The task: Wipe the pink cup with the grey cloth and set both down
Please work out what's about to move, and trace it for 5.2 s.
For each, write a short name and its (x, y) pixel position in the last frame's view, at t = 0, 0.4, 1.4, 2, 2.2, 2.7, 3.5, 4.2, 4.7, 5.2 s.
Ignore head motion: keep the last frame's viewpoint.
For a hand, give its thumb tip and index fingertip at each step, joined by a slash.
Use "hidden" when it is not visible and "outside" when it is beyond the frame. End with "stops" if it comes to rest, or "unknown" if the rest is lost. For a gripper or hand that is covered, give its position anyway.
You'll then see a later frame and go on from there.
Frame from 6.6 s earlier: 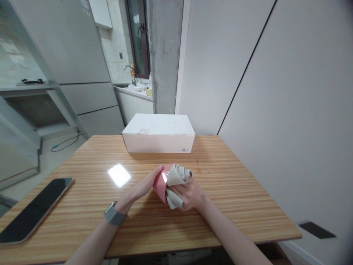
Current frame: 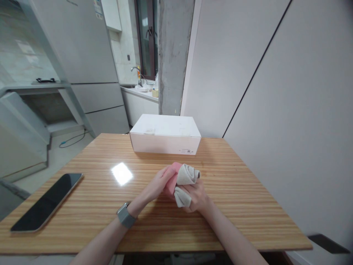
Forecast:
pink cup: (173, 180) (179, 168) (177, 180) (180, 179) (179, 180) (178, 169) (180, 172) (183, 173) (174, 166) (177, 169)
grey cloth: (186, 183) (188, 178) (192, 165) (194, 164) (192, 164) (195, 166) (196, 165) (198, 163) (192, 165) (187, 187)
left hand: (175, 167)/(180, 170) (179, 172)/(181, 161) (170, 162)/(182, 169) (168, 160)/(179, 168) (170, 163)/(179, 171) (171, 163)/(177, 158) (168, 161)/(177, 161) (173, 166)/(178, 168) (171, 166)/(168, 151) (182, 188)/(170, 152)

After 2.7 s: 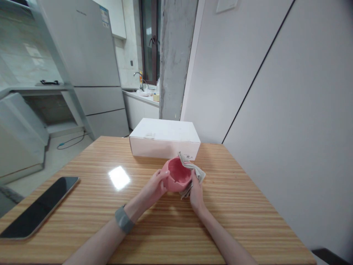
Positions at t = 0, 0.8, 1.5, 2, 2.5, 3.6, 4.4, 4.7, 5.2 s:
pink cup: (176, 175) (178, 178) (182, 180) (173, 172) (176, 175) (179, 177) (165, 164) (169, 166) (183, 175)
grey cloth: (194, 172) (194, 172) (196, 170) (191, 172) (186, 195) (199, 173) (178, 200) (210, 212) (236, 216)
left hand: (169, 169)/(176, 164) (167, 167)/(176, 167) (171, 172)/(177, 174) (170, 172)/(167, 156) (180, 195)/(169, 158) (179, 182)/(173, 168) (159, 163)/(170, 161) (161, 164)/(169, 163) (178, 175)/(178, 171)
right hand: (193, 168)/(187, 163) (192, 170)/(186, 166) (196, 168)/(189, 163) (193, 167)/(185, 161) (189, 168)/(179, 168) (194, 171)/(190, 160) (186, 193)/(177, 181) (224, 190)/(206, 190) (239, 195)/(235, 187)

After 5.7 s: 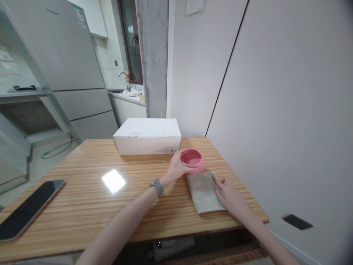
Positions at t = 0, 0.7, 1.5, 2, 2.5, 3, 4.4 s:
left hand: (197, 172)/(189, 152) (202, 171)/(195, 151) (145, 200)/(143, 209) stops
right hand: (218, 188)/(212, 177) (219, 187)/(214, 177) (164, 196)/(165, 203) (165, 199)/(165, 205) stops

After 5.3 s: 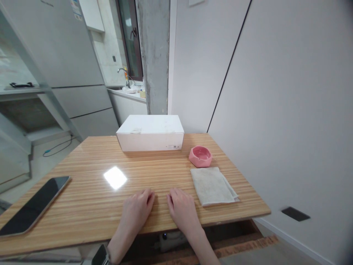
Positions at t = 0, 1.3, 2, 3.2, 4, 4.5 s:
pink cup: (200, 157) hidden (123, 156) stops
grey cloth: (213, 185) (213, 185) (213, 185) (110, 201) (92, 202) (92, 202)
right hand: (171, 195)/(170, 201) (171, 195)/(170, 202) (189, 193)/(191, 193) (186, 208)/(184, 199) (173, 190)/(175, 198) (173, 191)/(175, 199)

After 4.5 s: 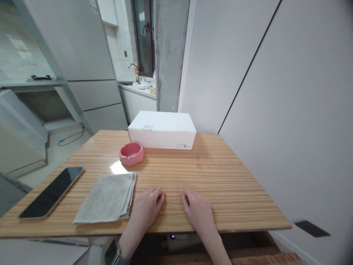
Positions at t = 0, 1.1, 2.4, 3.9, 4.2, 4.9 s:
pink cup: (131, 154) (131, 154) (131, 154) (169, 157) stops
grey cloth: (109, 197) (109, 197) (109, 197) (109, 197) (106, 195) (175, 207)
left hand: (162, 193)/(159, 200) (162, 193)/(160, 200) (163, 192)/(160, 201) (176, 166)/(162, 143) (137, 204)/(129, 185) (191, 230)/(195, 211)
right hand: (184, 193)/(185, 201) (184, 193)/(185, 202) (183, 194)/(184, 202) (185, 193)/(185, 202) (185, 193)/(185, 202) (192, 190)/(180, 196)

